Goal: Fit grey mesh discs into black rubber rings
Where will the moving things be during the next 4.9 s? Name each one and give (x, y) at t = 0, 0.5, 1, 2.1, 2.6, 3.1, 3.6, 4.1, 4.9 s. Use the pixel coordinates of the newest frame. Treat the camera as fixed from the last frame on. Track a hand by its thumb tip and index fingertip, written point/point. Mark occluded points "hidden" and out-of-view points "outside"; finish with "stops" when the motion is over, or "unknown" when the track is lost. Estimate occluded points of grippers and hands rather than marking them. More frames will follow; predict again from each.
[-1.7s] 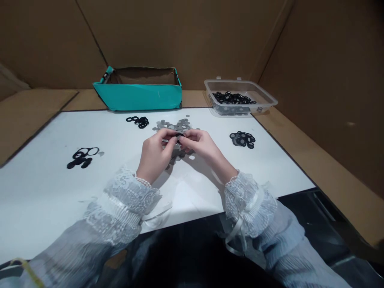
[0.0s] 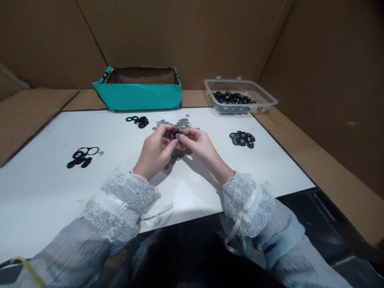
black rubber ring with grey mesh: (178, 135) (177, 142) (177, 143) (177, 144) (178, 145) (183, 141) (241, 136) hidden hidden
black rubber ring: hidden hidden hidden hidden hidden hidden hidden (136, 123) (158, 132)
left hand: (179, 140)/(178, 133) (177, 146)/(180, 140) (181, 150)/(182, 141) (177, 150)/(182, 143) (179, 149)/(181, 141) (172, 143)/(177, 134) (132, 126)/(134, 123) (138, 126)/(139, 122) (163, 135)/(161, 128)
right hand: (176, 136)/(179, 137) (175, 142)/(181, 148) (176, 145)/(181, 150) (177, 146)/(182, 150) (176, 145)/(182, 151) (182, 140)/(186, 144) (243, 135)/(241, 135) (197, 137)/(192, 136) (172, 139)/(169, 141)

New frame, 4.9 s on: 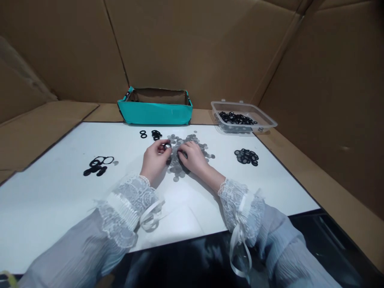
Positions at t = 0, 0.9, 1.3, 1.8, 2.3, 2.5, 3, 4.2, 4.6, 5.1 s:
black rubber ring: (167, 146) (179, 153) (180, 153) (181, 152) (181, 156) (181, 154) (181, 153) (179, 149) (178, 150) (181, 158)
left hand: (172, 148)/(171, 142) (178, 154)/(180, 150) (178, 154)/(181, 152) (180, 154)/(180, 155) (181, 156)/(180, 158) (179, 153)/(179, 157) (178, 153)/(183, 151) (176, 150)/(175, 154) (175, 152)/(175, 156) (181, 157)/(179, 162)
right hand: (179, 152)/(177, 154) (178, 156)/(179, 156) (179, 156)/(182, 156) (179, 156)/(184, 158) (179, 160)/(184, 161) (179, 155)/(184, 156) (178, 156)/(183, 158) (175, 150)/(183, 155) (178, 150)/(181, 155) (178, 154)/(183, 159)

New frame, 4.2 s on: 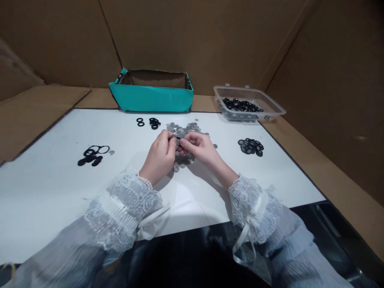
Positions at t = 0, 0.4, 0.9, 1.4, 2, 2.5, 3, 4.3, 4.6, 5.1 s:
black rubber ring: (178, 139) (178, 140) (181, 148) (181, 147) (184, 153) (182, 152) (183, 152) (183, 151) (181, 148) (184, 151)
grey mesh disc: (178, 140) (178, 141) (181, 147) (181, 147) (184, 152) (182, 151) (183, 151) (183, 150) (181, 147) (184, 150)
left hand: (175, 139)/(174, 144) (174, 142)/(174, 147) (181, 148)/(179, 153) (182, 147)/(178, 151) (185, 152)/(179, 158) (182, 149)/(178, 154) stops
right hand: (174, 140)/(183, 146) (177, 139)/(180, 145) (177, 144)/(183, 150) (181, 144)/(185, 151) (180, 146)/(189, 157) (181, 144)/(186, 155) (180, 146)/(189, 154) (182, 144)/(189, 156) (183, 143)/(187, 154) (182, 144)/(190, 157)

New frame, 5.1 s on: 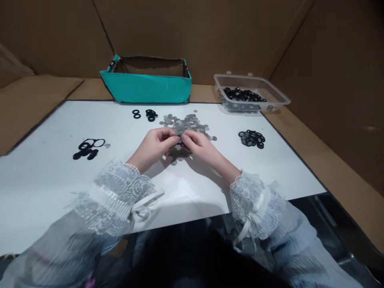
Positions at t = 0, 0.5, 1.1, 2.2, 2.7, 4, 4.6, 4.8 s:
black rubber ring: (181, 142) (175, 133) (177, 136) (175, 137) (179, 141) (179, 142) (179, 143) (176, 140)
grey mesh disc: (181, 141) (175, 134) (177, 137) (175, 137) (179, 142) (179, 142) (179, 143) (176, 140)
right hand: (179, 135)/(187, 148) (176, 135)/(181, 137) (181, 136)/(181, 132) (177, 138)/(176, 133) (178, 144)/(174, 137) (178, 143)/(175, 138) (178, 146)/(177, 139) (179, 146)/(178, 137)

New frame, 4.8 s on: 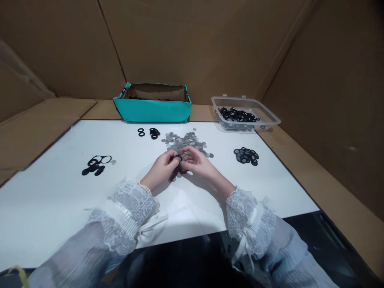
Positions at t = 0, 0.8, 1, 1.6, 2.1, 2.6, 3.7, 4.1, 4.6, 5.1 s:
black rubber ring: (178, 158) (218, 142) (254, 144) hidden hidden hidden hidden hidden hidden hidden
grey mesh disc: (178, 158) (218, 142) (254, 144) hidden hidden hidden hidden hidden hidden hidden
black rubber ring: (142, 134) (142, 134) (142, 134) (179, 143) (201, 146) (198, 150) (188, 162) (187, 157) (183, 155) (185, 164)
grey mesh disc: hidden hidden hidden hidden hidden (179, 155) (187, 162) (187, 158) (183, 157) (185, 162)
left hand: (182, 161)/(179, 163) (151, 137)/(153, 138) (142, 137)/(143, 135) (178, 146)/(176, 145) (178, 158)/(180, 154) (178, 157)/(180, 156) (186, 161)/(184, 164) (187, 158)/(185, 162) (183, 156)/(181, 160) (186, 163)/(183, 167)
right hand: (181, 164)/(180, 155) (222, 145)/(218, 141) (252, 148)/(248, 144) (215, 151)/(212, 150) (201, 145)/(203, 147) (196, 149)/(198, 152) (187, 162)/(190, 166) (183, 157)/(189, 162) (184, 156)/(187, 162) (185, 160)/(189, 168)

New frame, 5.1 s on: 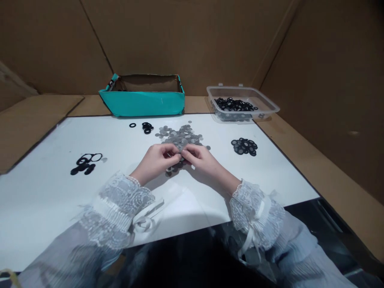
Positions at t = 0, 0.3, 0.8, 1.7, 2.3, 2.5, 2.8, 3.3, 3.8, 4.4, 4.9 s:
black rubber ring: (181, 157) (181, 153) (180, 150) (180, 153) (179, 150) (180, 150) (181, 154) (181, 157) (181, 154) (180, 153) (177, 147)
grey mesh disc: (181, 155) (181, 152) (180, 152) (180, 154) (179, 152) (180, 151) (181, 155) (181, 156) (181, 154) (180, 154) (177, 149)
left hand: (182, 155)/(179, 160) (181, 152)/(177, 157) (179, 151)/(178, 154) (180, 152)/(178, 156) (178, 149)/(176, 154) (179, 149)/(176, 153) (183, 155)/(179, 158) (183, 156)/(179, 161) (181, 152)/(176, 158) (180, 152)/(177, 156) (178, 148)/(174, 151)
right hand: (181, 152)/(186, 161) (180, 148)/(183, 157) (181, 148)/(185, 157) (180, 151)/(183, 158) (179, 148)/(182, 157) (180, 148)/(185, 159) (182, 151)/(189, 160) (178, 149)/(185, 159) (179, 146)/(185, 160) (180, 152)/(184, 158) (177, 151)/(181, 147)

